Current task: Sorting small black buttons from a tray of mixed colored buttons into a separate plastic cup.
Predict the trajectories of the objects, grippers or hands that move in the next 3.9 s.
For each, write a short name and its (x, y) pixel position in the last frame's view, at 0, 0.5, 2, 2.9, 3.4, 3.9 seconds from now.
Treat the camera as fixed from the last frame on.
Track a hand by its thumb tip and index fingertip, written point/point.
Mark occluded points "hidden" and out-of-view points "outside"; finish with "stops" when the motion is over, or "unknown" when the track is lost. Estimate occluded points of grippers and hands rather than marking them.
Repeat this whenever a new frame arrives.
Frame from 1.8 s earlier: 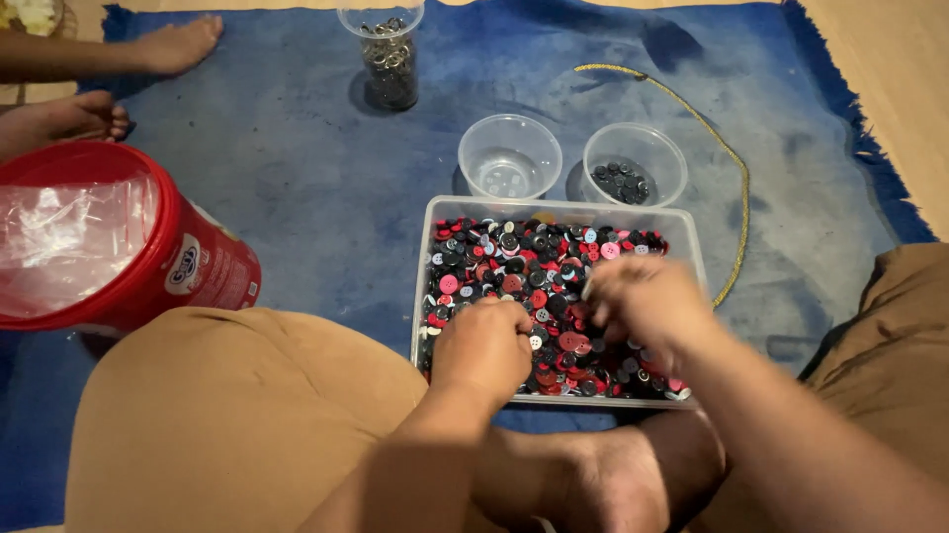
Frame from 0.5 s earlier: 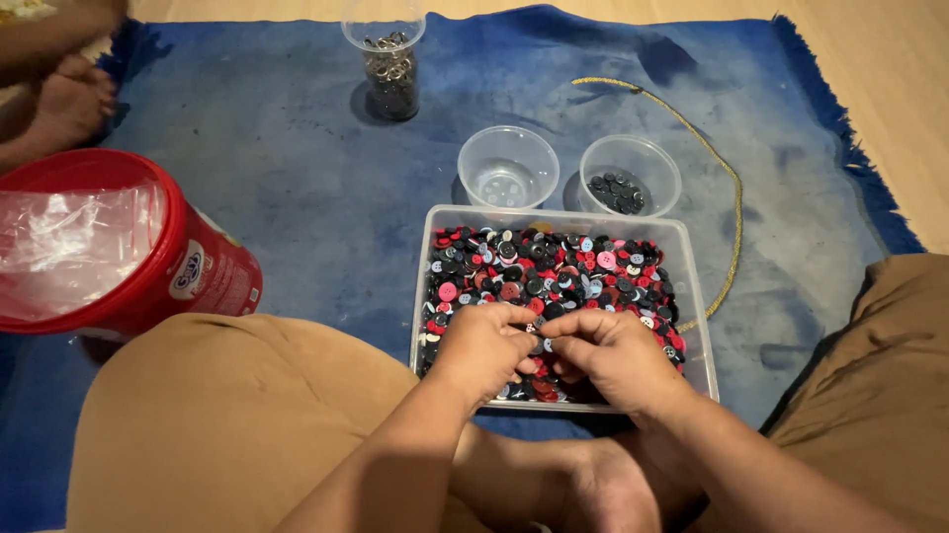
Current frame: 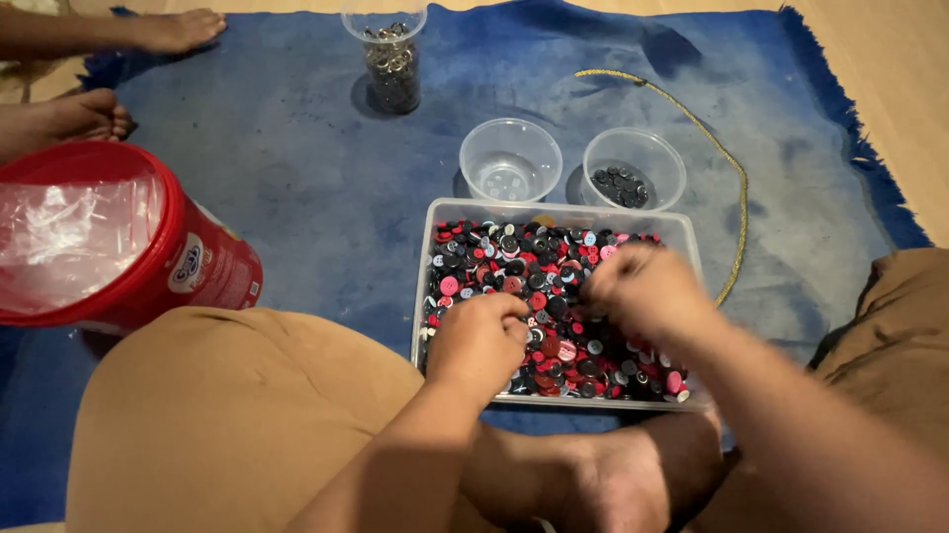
left hand: (513, 327)/(527, 317) (536, 363)/(537, 359) (526, 334)/(529, 292) (527, 327)/(534, 329) (522, 328)/(533, 323) (516, 318)/(528, 317)
right hand: (598, 291)/(595, 291) (562, 357)/(560, 346) (554, 345)/(552, 340) (551, 316)/(548, 310) (585, 301)/(581, 297) (601, 251)/(605, 240)

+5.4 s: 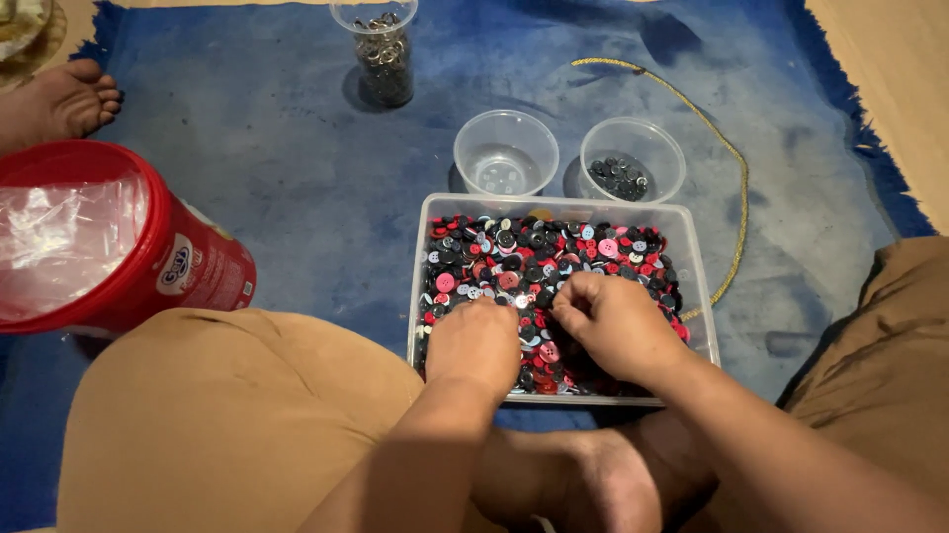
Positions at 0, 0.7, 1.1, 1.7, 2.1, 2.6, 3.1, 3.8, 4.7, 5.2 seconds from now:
small black button: hidden (534, 314) (542, 313) (656, 161) hidden hidden hidden hidden hidden hidden
small black button: hidden hidden hidden hidden hidden hidden hidden (579, 309) (634, 223) (661, 180)
left hand: (495, 322)/(501, 336) (525, 314)/(527, 308) (530, 320)/(533, 315) (530, 308)/(522, 304) (535, 354)/(545, 350) (534, 352)/(542, 350) (563, 339)/(568, 338) (571, 321)/(574, 313) (573, 333)/(563, 315) (564, 326)/(563, 312)
right hand: (565, 316)/(562, 317) (546, 330)/(545, 331) (543, 326)/(545, 320) (666, 165)/(662, 162) (617, 237)/(615, 234) (620, 335)/(609, 324) (585, 337)/(583, 328) (588, 312)/(582, 316) (623, 217)/(611, 235) (679, 183)/(668, 169)

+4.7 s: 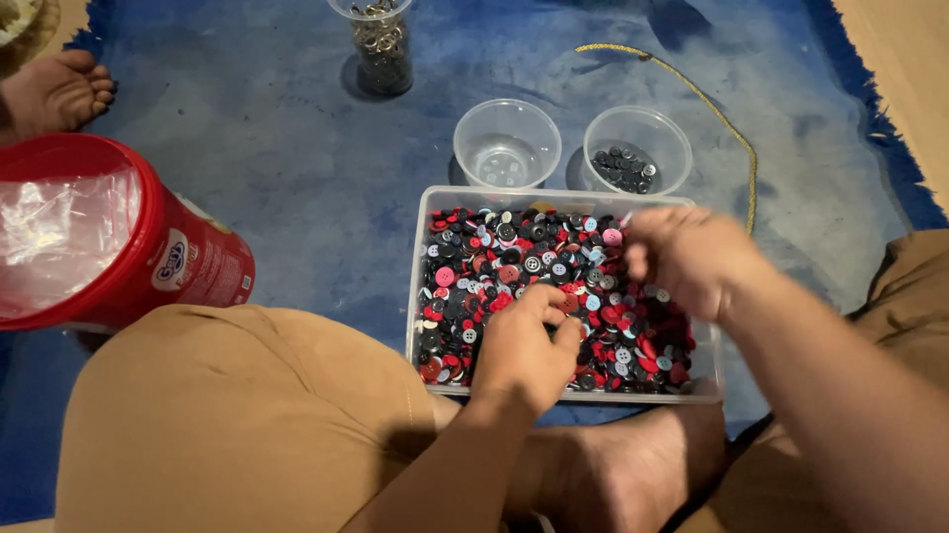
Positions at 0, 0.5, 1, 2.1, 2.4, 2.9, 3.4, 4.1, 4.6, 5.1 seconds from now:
small black button: (637, 215) (666, 169) hidden hidden hidden hidden hidden hidden hidden hidden
left hand: (574, 329)/(564, 310) (564, 322)/(564, 307) (536, 340)/(540, 325) (546, 340)/(543, 341) (541, 338)/(568, 329) (547, 325)/(547, 309) (541, 290)/(546, 289) (532, 314)/(538, 319) (527, 324)/(535, 321) (551, 323)/(551, 308)
right hand: (626, 208)/(613, 227) (685, 173)/(673, 159) (648, 199)/(642, 187) (587, 325)/(586, 328) (602, 316)/(603, 314) (589, 325)/(596, 321) (560, 329)/(555, 309) (596, 263)/(593, 246) (585, 278)/(575, 263) (580, 317)/(561, 317)

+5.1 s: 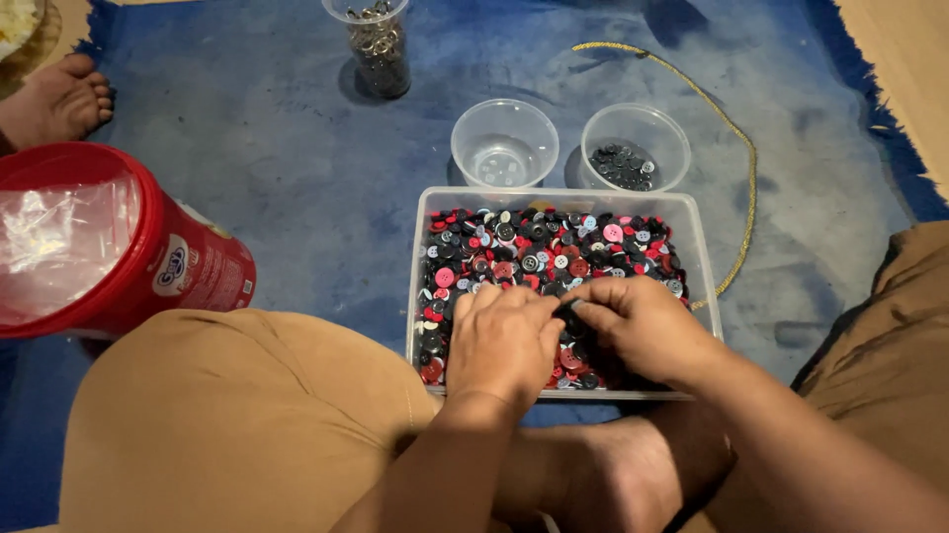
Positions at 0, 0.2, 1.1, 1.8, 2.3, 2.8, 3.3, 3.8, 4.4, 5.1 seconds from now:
small black button: hidden hidden hidden hidden hidden hidden hidden hidden (564, 316) (642, 197)
left hand: (555, 323)/(555, 308) (562, 327)/(557, 322) (554, 319)/(550, 330) (559, 322)/(547, 326) (539, 330)/(533, 329) (546, 329)/(546, 332) (559, 343)/(555, 341) (555, 341)/(552, 342) (548, 312)/(545, 323) (552, 323)/(543, 336)
right hand: (585, 316)/(565, 316) (580, 325)/(559, 331) (589, 324)/(582, 313) (625, 243)/(618, 245) (605, 233)/(589, 218) (606, 312)/(597, 307) (587, 336)/(577, 330) (570, 328)/(564, 317) (581, 330)/(574, 333) (653, 196)/(649, 212)

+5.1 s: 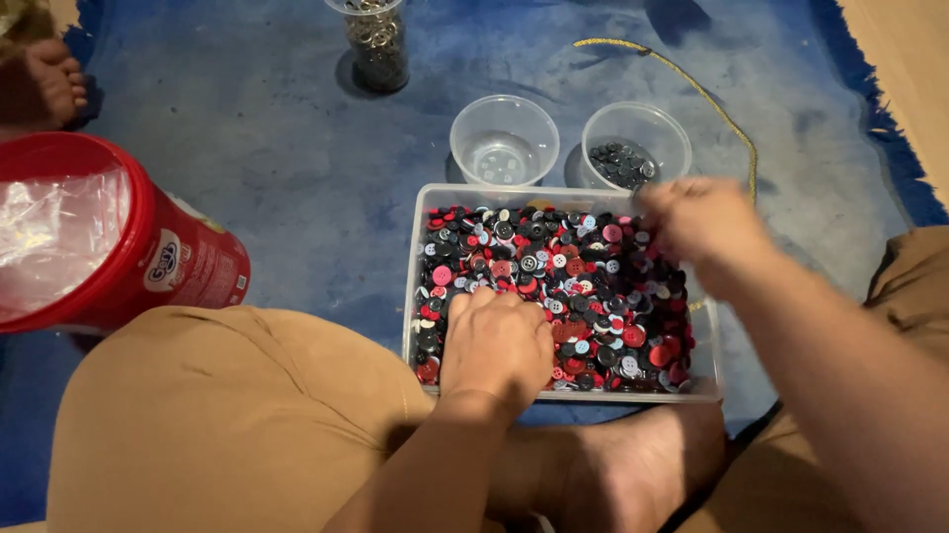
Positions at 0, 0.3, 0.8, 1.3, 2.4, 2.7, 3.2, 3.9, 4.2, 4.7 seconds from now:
left hand: (548, 323)/(539, 335) (537, 327)/(531, 306) (543, 320)/(537, 323) (543, 317)/(543, 333) (529, 336)/(529, 329) (534, 329)/(526, 320) (533, 318)/(533, 324) (547, 319)/(544, 304) (548, 326)/(542, 322) (539, 339)/(538, 331)
right hand: (651, 194)/(646, 210) (613, 228)/(605, 231) (566, 327)/(558, 319) (557, 326)/(549, 312) (646, 206)/(630, 201) (644, 184)/(634, 163) (576, 309)/(569, 292) (559, 316)/(557, 311) (563, 318)/(553, 310) (649, 196)/(651, 166)

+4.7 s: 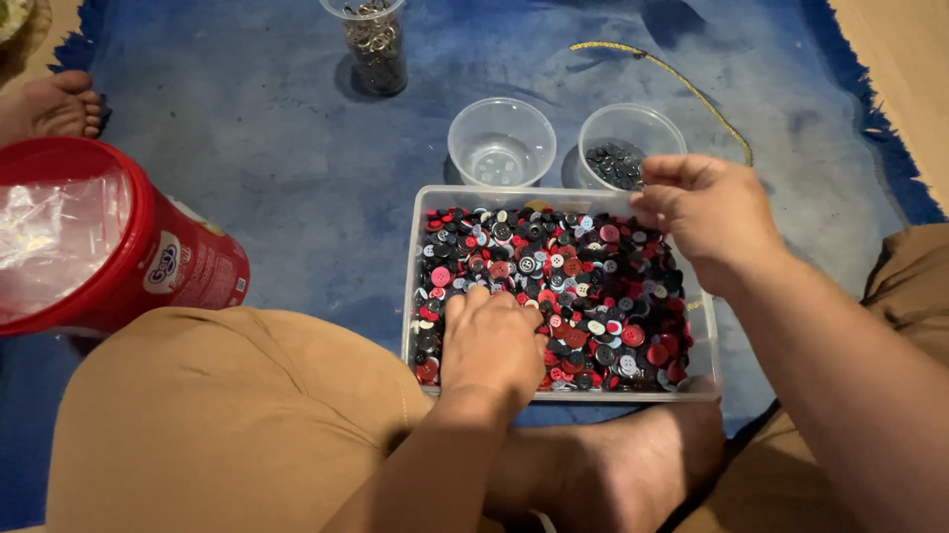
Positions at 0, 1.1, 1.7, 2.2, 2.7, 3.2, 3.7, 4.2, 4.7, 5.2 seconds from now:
small black button: hidden hidden hidden hidden (544, 315) (652, 224) hidden hidden hidden hidden
left hand: (538, 338)/(538, 330) (531, 317)/(540, 296) (523, 317)/(523, 316) (524, 322)/(524, 332) (539, 320)/(542, 313) (532, 313)/(541, 312) (530, 313)/(536, 313) (533, 319)/(540, 293) (534, 325)/(541, 291) (537, 321)/(524, 333)
right hand: (647, 196)/(648, 168) (547, 324)/(546, 322) (651, 158)/(647, 162) (555, 329)/(549, 325) (554, 333)/(573, 335) (663, 212)/(641, 212) (621, 261)/(605, 269) (633, 213)/(620, 203) (580, 297)/(580, 294) (602, 250)/(595, 241)

